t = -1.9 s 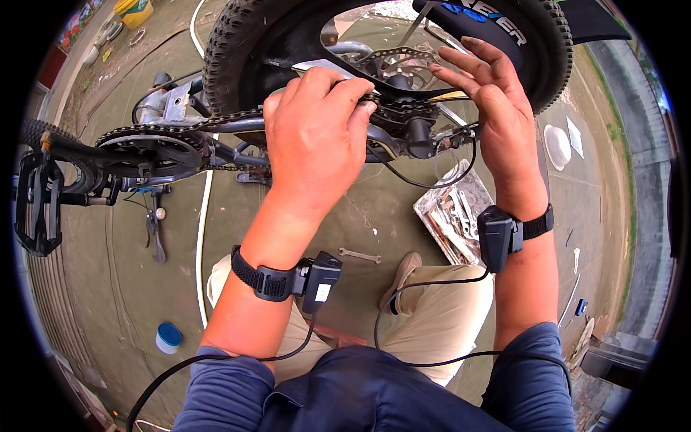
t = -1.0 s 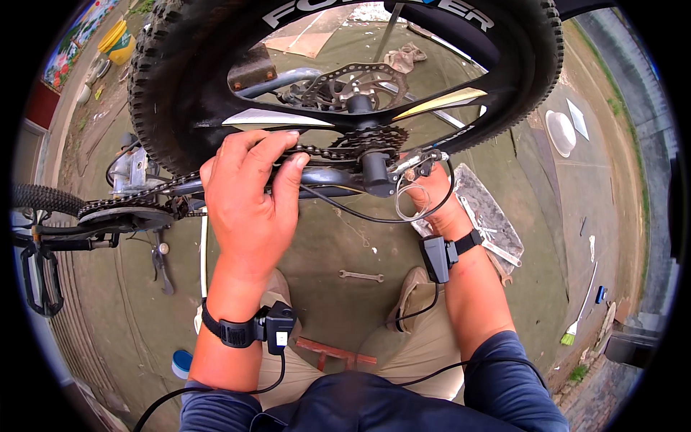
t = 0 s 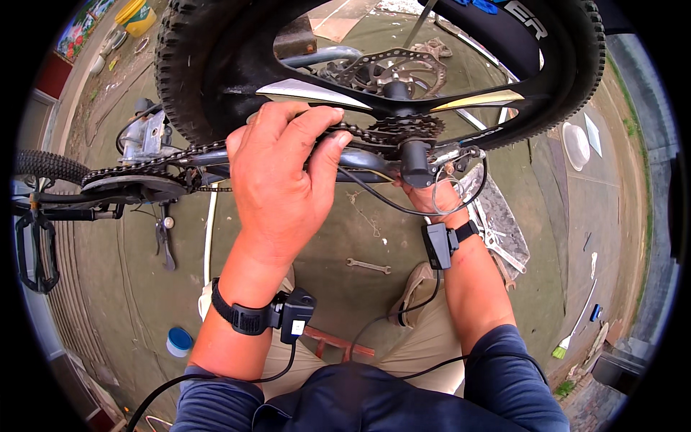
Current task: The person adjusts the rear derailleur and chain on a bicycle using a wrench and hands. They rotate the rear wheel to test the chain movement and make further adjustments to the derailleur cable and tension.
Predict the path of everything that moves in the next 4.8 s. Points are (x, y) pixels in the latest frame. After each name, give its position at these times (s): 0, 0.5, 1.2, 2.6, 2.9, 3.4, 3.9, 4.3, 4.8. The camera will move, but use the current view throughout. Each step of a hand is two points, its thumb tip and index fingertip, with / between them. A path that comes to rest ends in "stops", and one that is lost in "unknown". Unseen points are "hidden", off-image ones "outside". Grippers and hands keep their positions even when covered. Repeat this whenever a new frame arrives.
gray mountain bicycle with black wheels: (362, 151) (360, 153) (357, 153) (359, 155) (365, 158) (373, 157) (400, 149) (416, 162) (300, 151)
left hand: (336, 137)/(335, 113) (334, 137)/(330, 115) (334, 138)/(327, 116) (351, 113)/(362, 84) (374, 106)/(393, 53) (400, 98)/(421, 47) (436, 96)/(471, 57) (441, 88)/(484, 48) (297, 189)/(288, 173)
right hand: (413, 160)/(404, 147) (453, 158)/(444, 141) (457, 161)/(445, 137) (478, 147)/(453, 156) (456, 152)/(434, 165) (457, 150)/(430, 150) (460, 153)/(433, 151) (463, 154)/(437, 154) (554, 132)/(534, 115)

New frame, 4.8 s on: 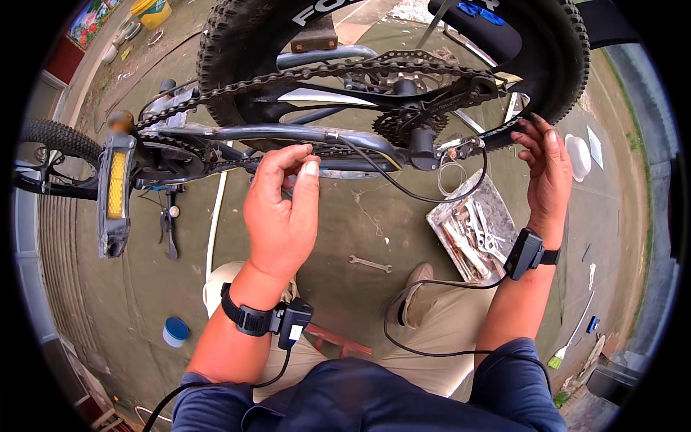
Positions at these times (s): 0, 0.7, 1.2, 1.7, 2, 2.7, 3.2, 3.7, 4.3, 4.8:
gray mountain bicycle with black wheels: (318, 133) (297, 128) (298, 129) (292, 129) (291, 131) (297, 130) (298, 133) (303, 134) (313, 137) (338, 102)
left hand: (312, 168)/(306, 152) (326, 126)/(325, 114) (331, 134)/(329, 100) (333, 151)/(327, 92) (332, 150)/(328, 88) (333, 147)/(324, 87) (331, 146)/(333, 97) (335, 148)/(324, 119) (331, 155)/(318, 127) (313, 164)/(311, 142)
right hand: (550, 130)/(531, 116) outside (511, 17)/outside (525, 0)/outside (540, 14)/outside (562, 36)/outside (558, 31)/outside (574, 88)/(567, 61) (571, 93)/(564, 64) (553, 114)/(548, 77)

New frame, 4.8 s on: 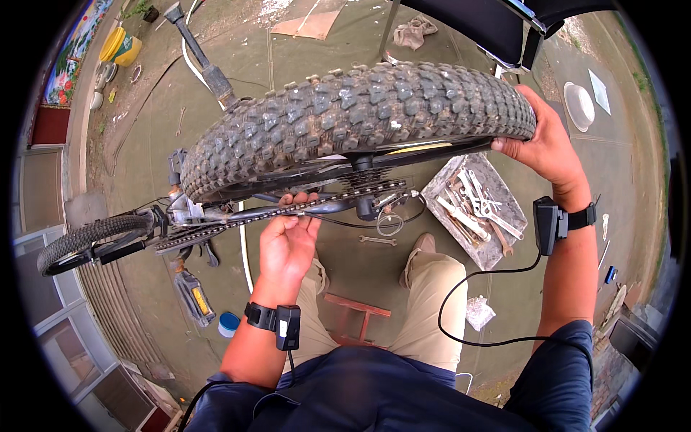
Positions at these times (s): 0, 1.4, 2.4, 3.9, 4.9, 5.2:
gray mountain bicycle with black wheels: (302, 162) (270, 196) (268, 198) (264, 207) (253, 194) (254, 195)
left hand: (295, 219)/(290, 201) (330, 212)/(324, 207) (303, 222)/(298, 217) (293, 231)/(289, 226) (323, 220)/(321, 212) (324, 220)/(322, 212)
right hand: (495, 145)/(498, 97) (464, 129)/(442, 92) (436, 123)/(415, 85) (482, 121)/(457, 86) (467, 119)/(447, 87) (470, 128)/(449, 91)

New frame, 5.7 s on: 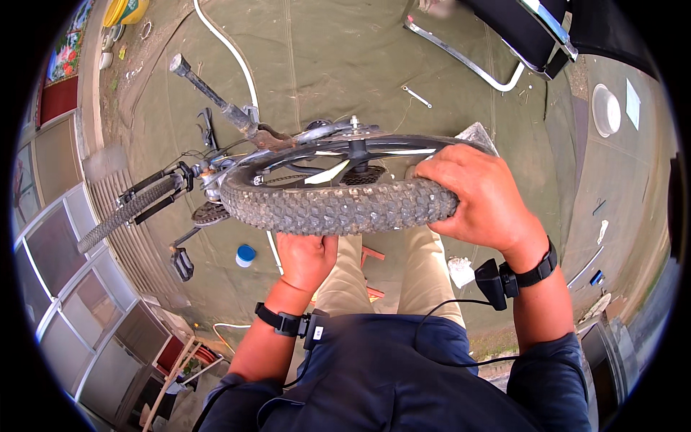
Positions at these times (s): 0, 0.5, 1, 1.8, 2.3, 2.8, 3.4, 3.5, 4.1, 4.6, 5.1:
gray mountain bicycle with black wheels: (275, 173) (273, 180) (273, 185) (277, 181) (295, 167) (295, 167) (295, 167) (295, 167) (287, 170) (285, 168) (281, 166)
left hand: (330, 229)/(331, 219) (335, 232)/(335, 220) (338, 234)/(339, 222) (348, 270)/(351, 258) (331, 250)/(332, 242) (367, 208)/(367, 199) (353, 212)/(353, 200) (352, 209)/(354, 200) (345, 198)/(349, 192) (340, 193)/(343, 186) (318, 200)/(321, 191)
right hand: (437, 208)/(423, 172) (440, 212)/(426, 173) (442, 214)/(427, 179) (440, 203)/(427, 166) (455, 207)/(499, 193) (393, 212)/(409, 182) (397, 203)/(399, 190) (403, 207)/(412, 191) (395, 197)/(414, 171) (397, 191)/(408, 173) (394, 189)/(404, 169)

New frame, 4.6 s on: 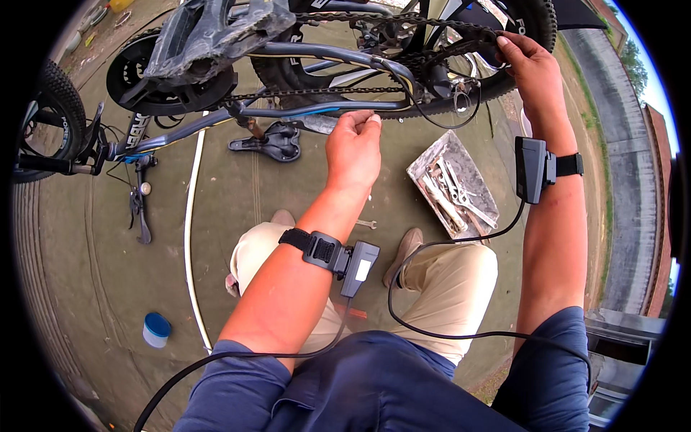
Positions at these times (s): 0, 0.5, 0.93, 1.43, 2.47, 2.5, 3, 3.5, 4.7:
gray mountain bicycle with black wheels: (308, 59) (301, 58) (308, 56) (327, 59) (323, 59) (324, 57) (308, 56) (309, 59) (383, 81)
left hand: (376, 117)/(374, 116) (357, 105)/(354, 105) (341, 105)/(341, 105) (261, 71)/(297, 65) (293, 19)/(287, 33) (298, 26)/(291, 38) (353, 72)/(343, 81) (327, 98)/(317, 96) (412, 28)/(416, 20)
right hand: (499, 36)/(494, 34) (495, 35)/(491, 31) (501, 44)/(495, 41) (482, 79)/(488, 67) (492, 44)/(492, 44) (494, 44)/(493, 43) (492, 38)/(487, 32) (457, 26)/(463, 14) (469, 45)/(445, 10)

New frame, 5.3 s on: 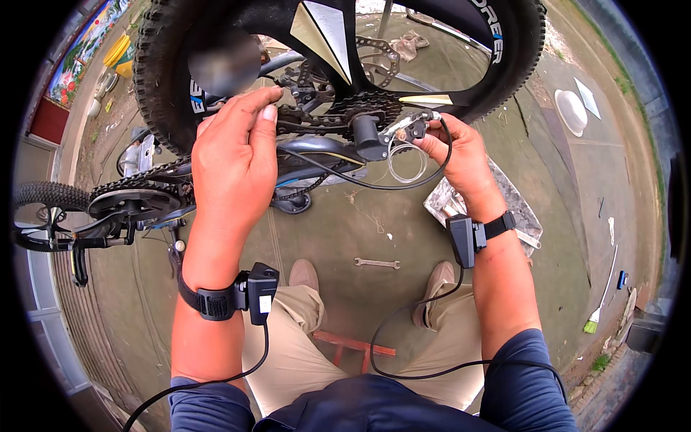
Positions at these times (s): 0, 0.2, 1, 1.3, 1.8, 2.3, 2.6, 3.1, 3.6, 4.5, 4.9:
gray mountain bicycle with black wheels: (313, 144) (310, 144) (308, 150) (308, 151) (307, 150) (312, 148) (315, 143) (313, 142) (312, 143) (320, 149) (354, 144)
right hand: (415, 140)/(416, 126) (399, 144)/(407, 135) (382, 169)/(390, 177) (372, 157)/(381, 172) (397, 148)/(391, 144) (420, 111)/(418, 102) (416, 107)/(415, 98) (425, 112)/(423, 106) (438, 106)/(433, 98) (394, 152)/(390, 147) (415, 135)/(409, 129)

